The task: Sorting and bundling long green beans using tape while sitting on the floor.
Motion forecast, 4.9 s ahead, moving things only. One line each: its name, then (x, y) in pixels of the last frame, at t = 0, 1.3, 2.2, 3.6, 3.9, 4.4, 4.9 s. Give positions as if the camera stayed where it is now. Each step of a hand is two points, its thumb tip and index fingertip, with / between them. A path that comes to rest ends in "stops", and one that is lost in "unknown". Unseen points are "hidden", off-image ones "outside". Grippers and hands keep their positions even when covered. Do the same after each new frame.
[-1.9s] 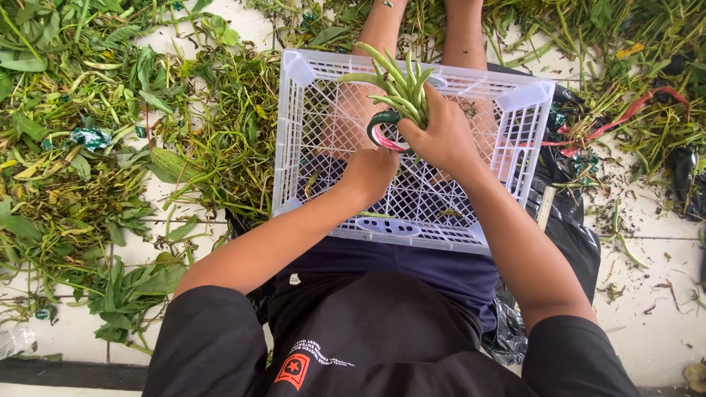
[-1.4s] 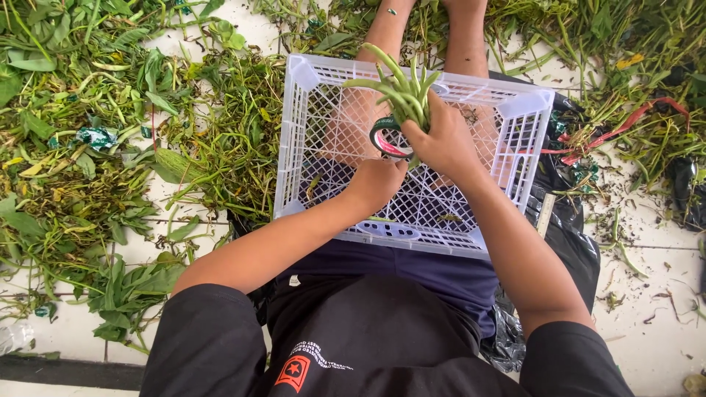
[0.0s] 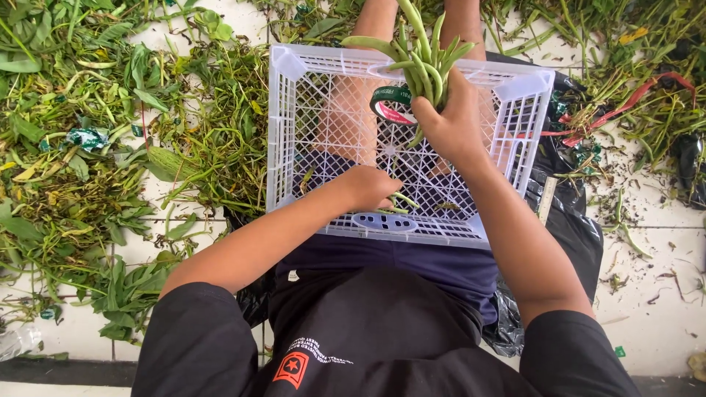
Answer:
large bunch of green beans: (425, 71) (421, 74) (414, 81) (496, 73) (486, 73) (431, 91) (394, 102)
green tape roll: (394, 106) (394, 108) (390, 115) (440, 104) (431, 109) (392, 123) (370, 145)
white plastic crate: (403, 150) (403, 150) (403, 150) (422, 141) (415, 136) (399, 154) (399, 154)
small handful of green beans: (399, 202) (401, 205) (406, 208) hidden (399, 107) (166, 71) (311, 50)
left hand: (389, 206)/(385, 193) (377, 208)/(370, 208) (396, 211)/(382, 212) (412, 147)/(413, 151) (370, 114)/(373, 120) (182, 56)/(185, 52) (332, 59)/(336, 78)
right hand: (422, 102)/(422, 87) (419, 106)/(416, 86) (411, 112)/(413, 96) (478, 97)/(485, 82) (469, 101)/(474, 83) (418, 120)/(422, 103) (396, 131)/(392, 122)

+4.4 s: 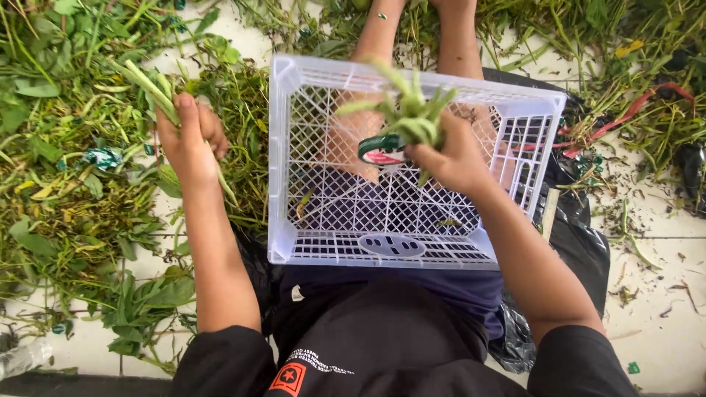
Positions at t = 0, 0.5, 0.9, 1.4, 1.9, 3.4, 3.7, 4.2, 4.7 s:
large bunch of green beans: (417, 119) (383, 130) (403, 110) (397, 121) (407, 128) (391, 153) (383, 154) (382, 151) (391, 122)
green tape roll: (382, 150) (361, 172) (372, 151) (369, 190) (356, 151) (361, 146) (339, 138) hidden hidden
small handful of green beans: (171, 110) (299, 91) (323, 133) (355, 146) (340, 142) (340, 146) (329, 132) (345, 132) (342, 119)
left hand: (185, 97)/(188, 92) (317, 99)/(323, 114) (341, 135)/(329, 146) (369, 159)/(352, 167) (351, 156)/(336, 161) (359, 155)/(339, 162) (342, 135)/(333, 144) (352, 134)/(350, 136) (355, 120)/(358, 114)
right hand: (406, 146)/(409, 131) (386, 156)/(383, 148) (384, 145)/(391, 135) (388, 148)/(385, 144) (410, 151)/(422, 138) (370, 156)/(372, 135) (392, 146)/(398, 126) (388, 171)/(401, 133) (392, 144)/(391, 135)

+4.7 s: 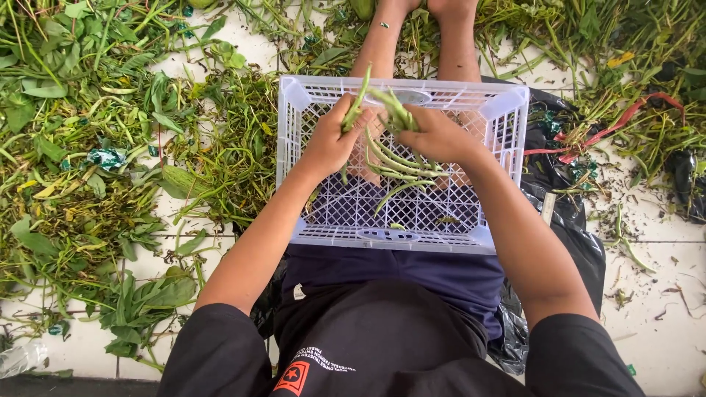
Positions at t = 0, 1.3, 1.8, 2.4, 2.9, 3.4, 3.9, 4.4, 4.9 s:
large bunch of green beans: (399, 117) (444, 84) (452, 82) (441, 88) (439, 84) (440, 87) (435, 90) (420, 101) (407, 116)
small handful of green beans: (354, 110) (386, 79) (395, 106) (386, 98) (381, 94) (385, 106) (382, 90) hidden hidden
left hand: (367, 111)/(369, 106) (401, 78)/(401, 107) (421, 113)/(408, 133) (398, 95)/(408, 107) (403, 106)/(395, 94) (391, 127)/(401, 99) (385, 80)/(388, 65) (393, 89)/(389, 81) (432, 138)/(416, 109)
right hand: (400, 138)/(399, 130) (417, 80)/(416, 99) (430, 70)/(433, 79) (409, 85)/(410, 84) (412, 81)/(418, 79) (417, 76)/(420, 86) (403, 89)/(412, 90) (391, 107)/(398, 117) (379, 131)/(385, 106)

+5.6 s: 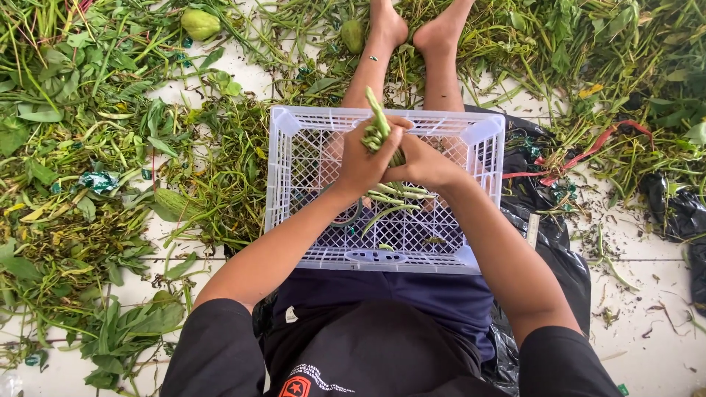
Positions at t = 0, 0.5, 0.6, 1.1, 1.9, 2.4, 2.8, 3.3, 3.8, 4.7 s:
large bunch of green beans: (378, 135) (342, 113) (375, 134) (384, 124) (349, 108) (335, 104) (358, 118) (383, 135) (375, 132) (340, 110)
short green bean: hidden hidden hidden hidden hidden (382, 147) (397, 127) (405, 114) hidden hidden
long pale green bean: hidden hidden hidden hidden hidden hidden hidden hidden (387, 199) (366, 179)
left hand: (402, 135)/(404, 134) (359, 89)/(354, 90) (377, 95)/(371, 96) (417, 103)/(407, 112) (375, 111)/(375, 114) (362, 104)/(358, 114) (383, 116)/(382, 128) (406, 144)/(409, 145) (400, 146)/(397, 144) (365, 116)/(360, 123)
right hand: (381, 177)/(375, 158) (423, 101)/(369, 126) (435, 103)/(371, 118) (432, 104)/(370, 119) (386, 192)/(391, 179) (382, 149)/(384, 153) (406, 120)/(401, 119) (410, 107)/(413, 103) (399, 114)/(396, 115) (371, 220)/(351, 212)

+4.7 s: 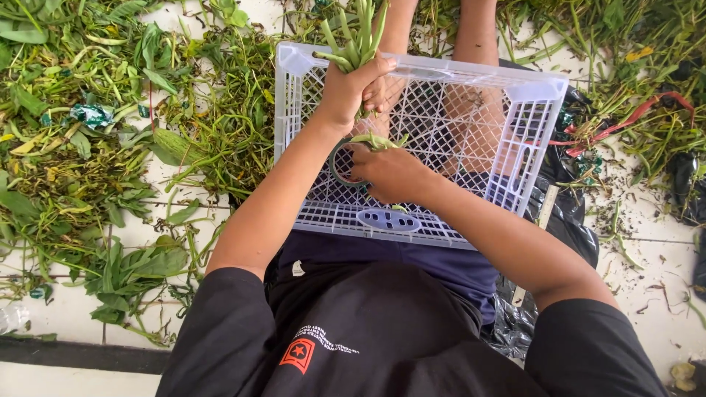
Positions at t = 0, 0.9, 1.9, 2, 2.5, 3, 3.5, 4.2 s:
large bunch of green beans: (357, 55) (362, 56) (345, 54) (349, 52) (385, 81) (402, 99) (398, 89) (383, 78)
long pale green bean: (378, 141) (384, 139) (417, 49) (424, 45) (415, 75) (445, 39) (426, 27) hidden
left hand: (387, 66)/(380, 75) (393, 66)/(387, 75) (367, 40)/(378, 47) (370, 45)/(379, 48) (407, 85)/(404, 81) (433, 107)/(433, 96) (427, 99)/(426, 91) (416, 90)/(410, 79)
right hand: (379, 186)/(358, 177) (398, 149)/(403, 143) (432, 64)/(436, 54) (435, 62)/(440, 52) (422, 87)/(422, 81) (456, 55)/(454, 52) (427, 68)/(424, 67) (423, 72)/(426, 87)

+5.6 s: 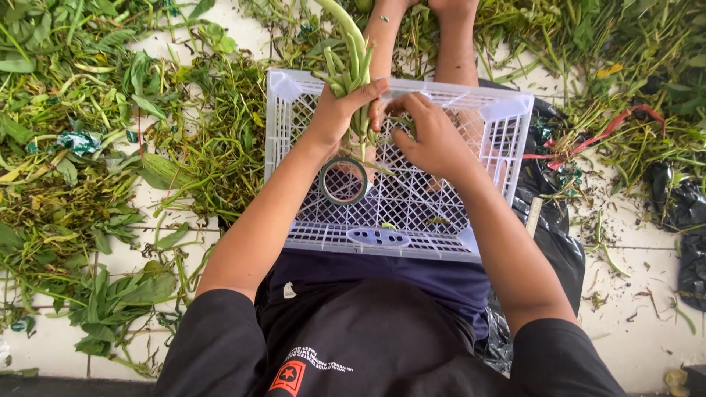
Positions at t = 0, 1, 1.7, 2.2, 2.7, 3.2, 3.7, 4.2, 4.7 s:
large bunch of green beans: (353, 86) (348, 81) (325, 68) (322, 67) (321, 68) (330, 75) (369, 99) (346, 83) (345, 80)
thin green bean: (373, 167) (373, 167) (373, 167) (362, 130) (411, 81) (423, 96) (392, 90) hidden hidden
left hand: (385, 84)/(383, 96) (365, 76)/(386, 55) (358, 65)/(350, 67) (352, 64)/(350, 63) (346, 66)/(349, 56) (362, 82)/(360, 56) (388, 128)/(391, 107) (376, 85)/(377, 89) (373, 83)/(370, 88)
right hand: (401, 132)/(394, 111) (396, 106)/(380, 88) (373, 176)/(365, 127) (380, 140)/(383, 142) (421, 98)/(420, 80) (424, 95)/(425, 92) (388, 109)/(395, 100) (399, 139)/(397, 130) (398, 173)/(394, 163)

